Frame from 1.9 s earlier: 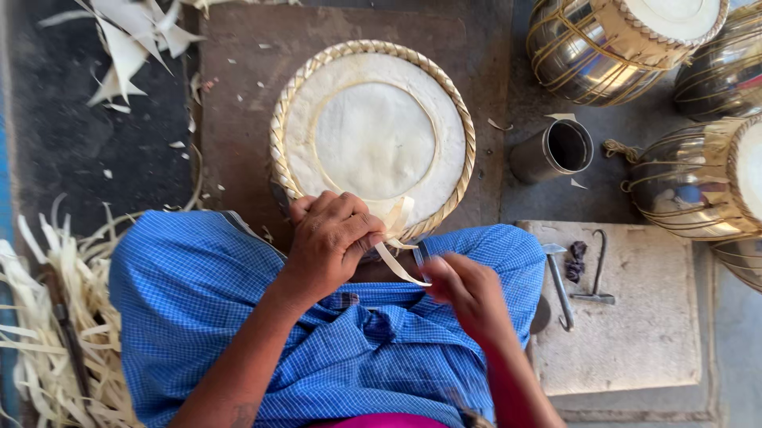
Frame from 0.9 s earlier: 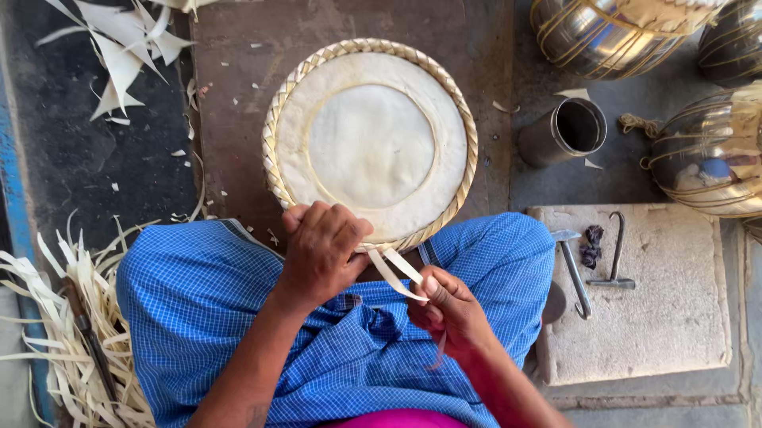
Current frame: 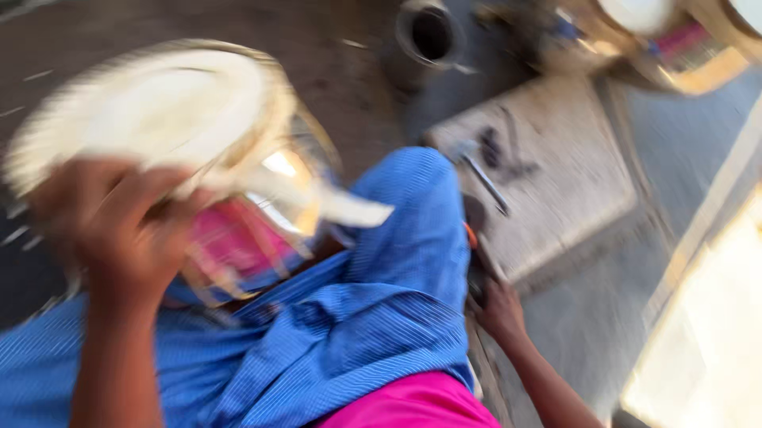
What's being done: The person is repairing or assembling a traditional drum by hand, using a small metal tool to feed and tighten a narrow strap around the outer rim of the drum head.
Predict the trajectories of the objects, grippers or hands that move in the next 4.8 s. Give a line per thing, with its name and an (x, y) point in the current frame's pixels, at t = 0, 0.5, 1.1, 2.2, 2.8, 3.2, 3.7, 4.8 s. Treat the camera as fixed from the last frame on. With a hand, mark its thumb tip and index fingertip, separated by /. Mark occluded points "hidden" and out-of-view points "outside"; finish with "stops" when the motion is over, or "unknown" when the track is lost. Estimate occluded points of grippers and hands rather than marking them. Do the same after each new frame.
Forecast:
metal drum with braided rim: (179, 166) (185, 177) (180, 173) (189, 176) (177, 175) (195, 185) (184, 182) (184, 176)
wooden-handled awl: (482, 271) (437, 227) (250, 194) (272, 202) (279, 261) (300, 281) stops
narrow rawhide strap: (333, 202) outside outside (143, 62) (177, 155) (235, 199) (218, 189) (218, 193)
left hand: (201, 194)/(183, 189) (191, 114)/(182, 115) (194, 122)/(194, 125) (231, 136)/(215, 128) (244, 230)/(237, 223) (262, 252)/(256, 240) (266, 261)/(254, 252) (266, 244)/(252, 246)
right hand: (466, 299)/(482, 276) (470, 241)/(462, 202) (332, 213)/(329, 161) (315, 239)/(314, 190) (318, 255)/(310, 228) (300, 257)/(297, 262) (301, 234)/(282, 224) (296, 236)/(282, 222)

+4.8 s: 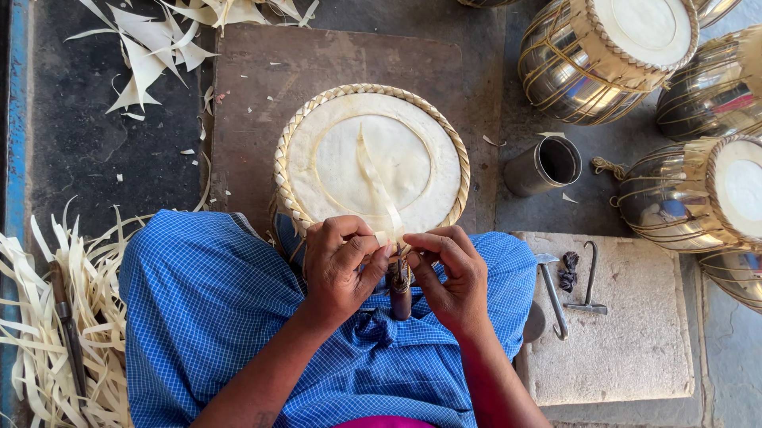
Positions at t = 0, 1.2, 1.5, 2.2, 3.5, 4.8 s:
metal drum with braided rim: (370, 174) (376, 171) (366, 153) (379, 163) (349, 138) (366, 140)
wooden-handled awl: (400, 285) (413, 286) (421, 301) (408, 385) (418, 200) (414, 191)
narrow rawhide strap: (380, 196) (383, 160) (402, 265) (419, 222) (330, 55) (408, 28)
left hand: (393, 248)/(382, 244) (406, 232)/(407, 204) (387, 166)/(394, 144) (397, 218)/(398, 199) (392, 157)/(349, 124) (415, 158)/(387, 145)
right hand: (411, 255)/(409, 239) (395, 320)/(396, 270) (411, 314)/(409, 289) (418, 238)/(435, 243) (418, 241)/(431, 200) (412, 234)/(430, 193)

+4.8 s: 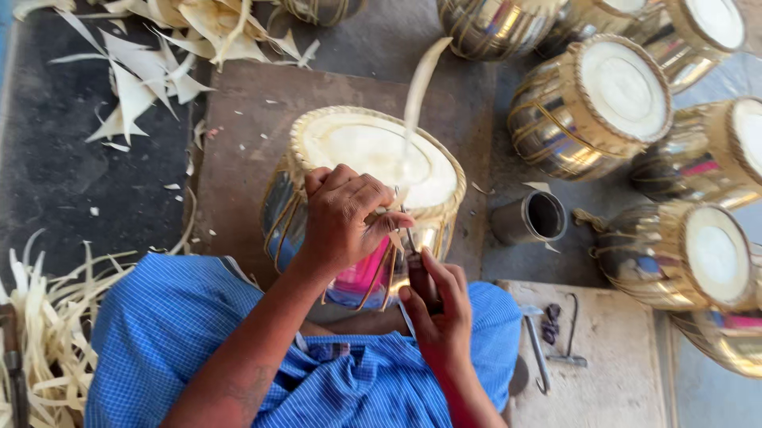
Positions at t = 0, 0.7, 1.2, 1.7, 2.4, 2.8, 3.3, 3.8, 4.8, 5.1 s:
metal drum with braided rim: (367, 200) (364, 230) (369, 239) (369, 237) (373, 233) (367, 238) (370, 234) (373, 231) (378, 228) (372, 225)
wooden-handled awl: (416, 262) (405, 367) (405, 367) (405, 367) (405, 367) (405, 367) (405, 367) (391, 342) outside outside
narrow rawhide strap: (416, 97) (437, 213) (419, 341) (392, 292) (377, 306) (370, 293) (382, 297) (401, 287) (427, 266) (430, 261)
left hand: (415, 222)/(387, 205) (398, 264)/(394, 261) (391, 300)/(391, 292) (380, 287)/(366, 285) (387, 310)/(387, 302) (392, 307)/(390, 296) (400, 311)/(382, 305) (401, 293)/(393, 287) (406, 283)/(423, 266) (403, 274)/(419, 263)
right hand: (406, 290)/(426, 251) (473, 286)/(443, 248) (444, 375)/(431, 359) (425, 306)/(411, 294) (409, 314)/(422, 281) (425, 310)/(427, 290) (407, 304)/(415, 281) (375, 351)/(400, 319) (420, 301)/(424, 296) (395, 278)/(408, 287)

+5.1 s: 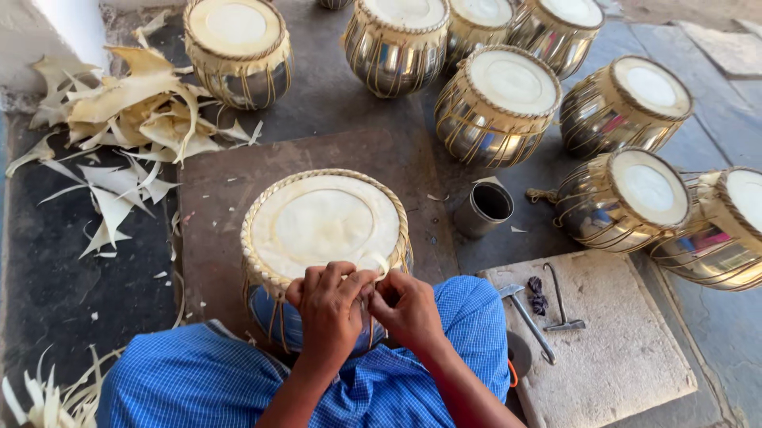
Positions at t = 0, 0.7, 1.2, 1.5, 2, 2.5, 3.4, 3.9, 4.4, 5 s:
metal drum with braided rim: (325, 252) (327, 247) (326, 239) (315, 239) (325, 243) (332, 258) (344, 253) (332, 270) (329, 263) (323, 262)
wooden-handled awl: outside outside outside outside outside outside (553, 236) (504, 199) (486, 268) (345, 284)
narrow rawhide strap: (379, 266) (369, 292) (381, 296) (384, 296) (387, 321) (370, 327) (380, 359) stops
left hand: (365, 287)/(375, 272) (367, 282)/(360, 264) (368, 288)/(367, 269) (351, 280)/(343, 262) (363, 297)/(349, 266) (366, 322)/(361, 293) (353, 310)/(347, 301) (336, 338)/(329, 329) (336, 336)/(333, 317) (331, 330)/(333, 308)
right hand: (367, 296)/(382, 301) (375, 296)/(389, 301) (382, 312)/(384, 315) (414, 308)/(414, 320) (399, 336)/(406, 325) (357, 355)/(359, 338) (544, 248)/(559, 236) (499, 204)/(509, 178) (526, 236)/(514, 219) (407, 241)/(388, 240)

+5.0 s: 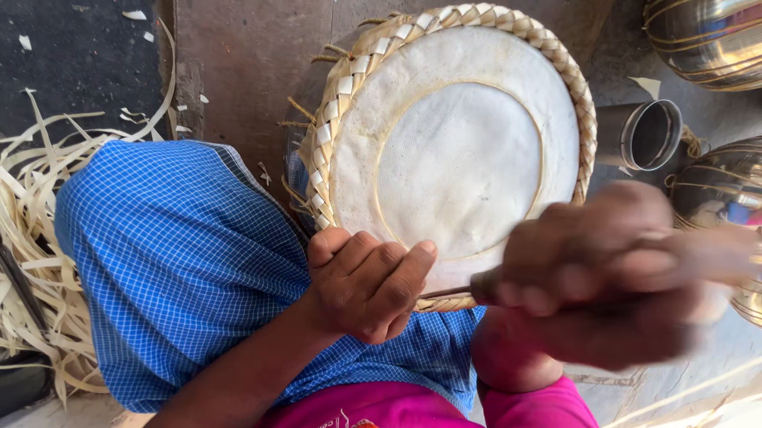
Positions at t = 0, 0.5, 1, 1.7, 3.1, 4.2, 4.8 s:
wooden-handled awl: (512, 283) (456, 268) (453, 242) stops
narrow rawhide strap: hidden hidden hidden outside (670, 150) (661, 187) (464, 360)
left hand: (411, 266)/(429, 243) (427, 237)/(430, 207) outside outside (319, 228)/(321, 208) (448, 280)/(450, 259) (566, 303)/(548, 290)
right hand: (662, 260)/(634, 243) (474, 193)/(492, 162) (521, 235)/(532, 200) (507, 198)/(501, 197) (657, 170)/(651, 167) (635, 231)/(636, 219) (555, 307)/(562, 286)

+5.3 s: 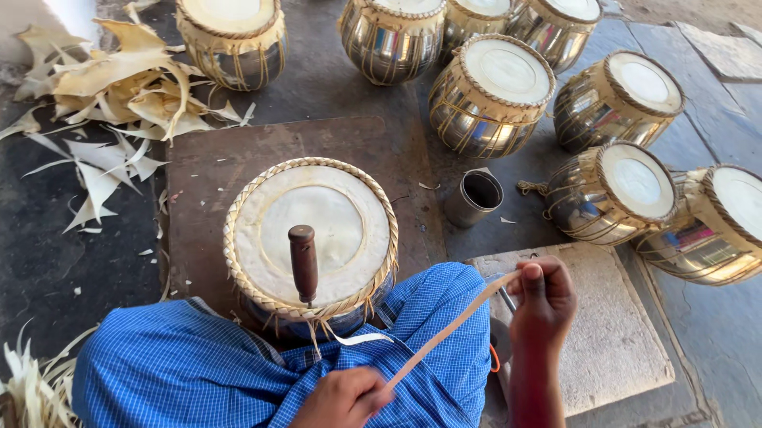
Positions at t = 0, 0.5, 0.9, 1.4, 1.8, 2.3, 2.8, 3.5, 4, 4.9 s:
wooden-handled awl: (304, 265) (304, 265) (304, 265) (304, 265) (304, 265) (304, 265) (304, 265) (369, 198) outside outside
narrow rawhide strap: (446, 329) (391, 412) (381, 406) outside outside outside outside (329, 312) (323, 312) (342, 303)
left hand: (385, 397)/(375, 400) (399, 368)/(403, 335) (370, 364)/(367, 362) (271, 347)/(273, 337) (302, 341)/(302, 334) (327, 343)/(324, 335) (329, 341)/(328, 332) (332, 319)/(317, 300) (331, 346)/(303, 308) (328, 365)/(336, 363)
right hand: (528, 268)/(519, 273) (390, 362)/(405, 351) (375, 358)/(388, 348) (382, 327)/(381, 322) (333, 328)/(325, 328) (334, 316)/(337, 308) (337, 272)/(349, 241) (404, 155)/(389, 139) (364, 405)/(349, 383) (339, 298)/(356, 237)

